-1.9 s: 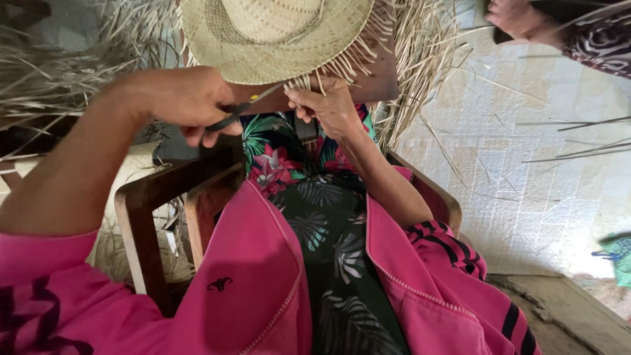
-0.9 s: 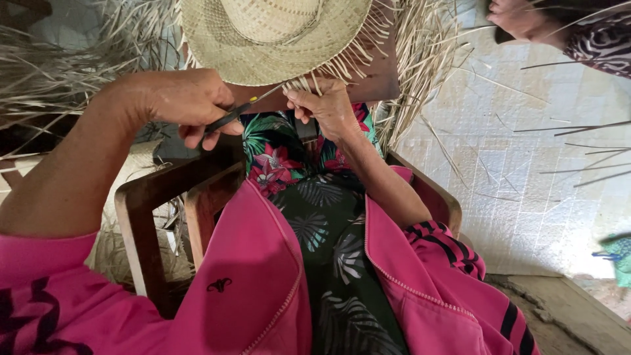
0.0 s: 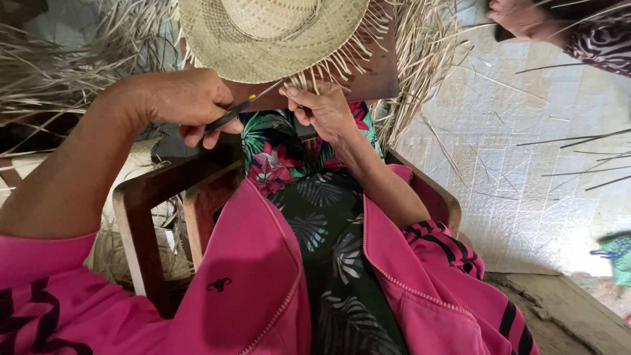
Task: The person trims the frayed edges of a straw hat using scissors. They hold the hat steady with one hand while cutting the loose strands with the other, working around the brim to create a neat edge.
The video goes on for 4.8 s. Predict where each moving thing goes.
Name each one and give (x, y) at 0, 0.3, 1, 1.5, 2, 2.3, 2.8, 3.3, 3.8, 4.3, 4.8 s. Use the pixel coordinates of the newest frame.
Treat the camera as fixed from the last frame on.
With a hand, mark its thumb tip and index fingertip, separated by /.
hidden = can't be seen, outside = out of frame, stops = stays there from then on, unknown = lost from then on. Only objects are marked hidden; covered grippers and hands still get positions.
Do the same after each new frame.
black and yellow scissors: (245, 103) (248, 102) (241, 108) (246, 102) (245, 100) (248, 62) (261, 64) (232, 47) (236, 56) stops
left hand: (238, 129)/(223, 135) (245, 127)/(230, 132) (232, 139)/(213, 144) (238, 129)/(220, 133) (234, 128)/(225, 135) (241, 107)/(240, 86) (252, 91)/(243, 67) (239, 76)/(220, 57) (243, 82)/(225, 63) stops
right hand: (289, 89)/(294, 105) (288, 93)/(290, 105) (288, 92)/(288, 99) (289, 93)/(289, 105) (292, 93)/(293, 107) (291, 94)/(290, 102) (302, 101)/(296, 105) (324, 52)/(315, 60) (296, 80)/(292, 76) (294, 73)/(286, 81) (293, 84)/(294, 88)

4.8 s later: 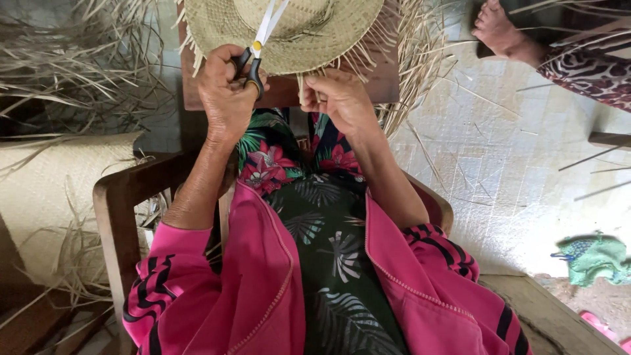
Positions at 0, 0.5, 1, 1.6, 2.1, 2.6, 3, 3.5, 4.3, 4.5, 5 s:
black and yellow scissors: (256, 48) (269, 55) (289, 42) (260, 102) (260, 91) (262, 88) (263, 87) (265, 80) (259, 89) (263, 86) (257, 86)
left hand: (256, 74)/(245, 54) (267, 75)/(254, 55) (275, 69)/(274, 45) (256, 136)/(233, 139) (256, 121)/(230, 127) (257, 117)/(232, 124) (258, 116)/(232, 121) (259, 107)/(239, 114) (250, 120)/(231, 122) (253, 115)/(233, 118) (236, 107)/(231, 121)
right hand: (307, 80)/(308, 84) (306, 83)/(307, 90) (307, 77)/(307, 80) (311, 70)/(320, 78) (311, 71)/(316, 79) (312, 71)/(319, 81) (312, 71)/(316, 80) (310, 72)/(309, 79) (307, 74)/(312, 87) (305, 75)/(309, 89) (303, 76)/(304, 85)

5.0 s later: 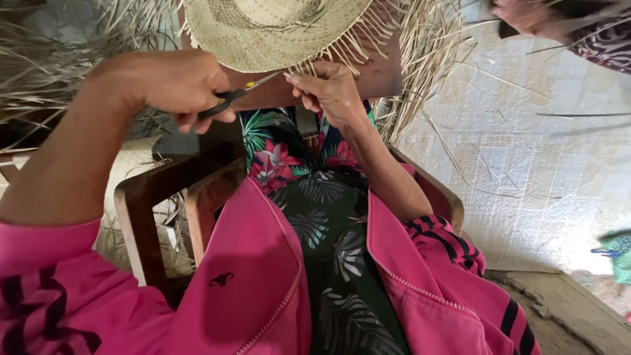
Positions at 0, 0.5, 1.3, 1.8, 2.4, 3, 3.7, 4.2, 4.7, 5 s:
black and yellow scissors: (243, 91) (246, 91) (243, 95) (250, 89) (250, 43) (232, 44) (213, 34) (215, 37) (234, 109) (237, 100)
woven straw hat: (276, 24) (276, 23) (275, 23) (274, 23) (277, 20) (268, 19) (263, 16) (267, 20) (269, 26) (271, 28)
left hand: (224, 113)/(220, 126) (239, 122)/(221, 127) (235, 126)/(215, 132) (244, 116)/(223, 123) (264, 72)/(253, 47) (257, 63)/(244, 45) (238, 61)/(226, 40) (237, 67)/(228, 42) (229, 141)/(210, 149) (234, 129)/(205, 136)
right hand: (292, 77)/(295, 86) (291, 77)/(293, 86) (289, 78)/(289, 87) (289, 78)/(294, 96) (286, 78)/(291, 95) (293, 31)/outside (296, 65)/(298, 69) (288, 76)/(284, 76) (288, 75)/(284, 81) (292, 76)/(285, 82)

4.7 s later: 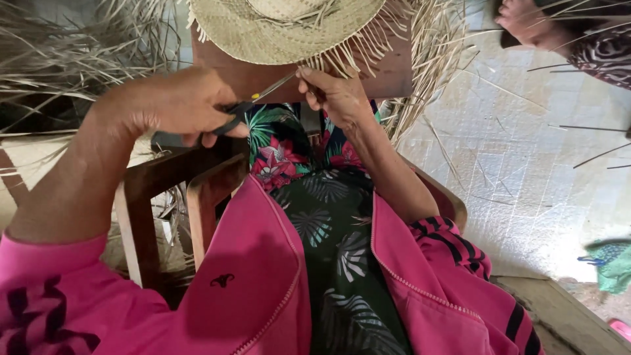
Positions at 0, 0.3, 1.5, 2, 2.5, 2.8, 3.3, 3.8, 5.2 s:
black and yellow scissors: (250, 102) (254, 93) (256, 83) (252, 86) (248, 94) (254, 88) stops
left hand: (244, 133)/(224, 141) (249, 122)/(219, 127) (249, 109)/(244, 114) (241, 111)/(229, 119) (238, 123)/(209, 126) (246, 115)/(221, 119) (242, 118)/(228, 124) (246, 120)/(227, 126) (249, 118)/(224, 125)

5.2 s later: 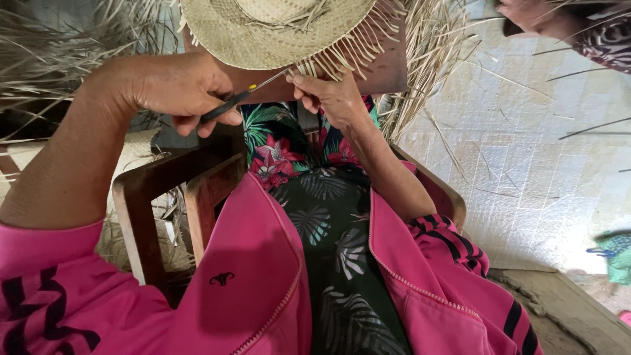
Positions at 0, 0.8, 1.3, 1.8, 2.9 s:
right hand: (296, 80)/(290, 82) (293, 83)/(291, 90) (294, 81)/(294, 91) (293, 81)/(296, 95) (293, 83)/(294, 98)

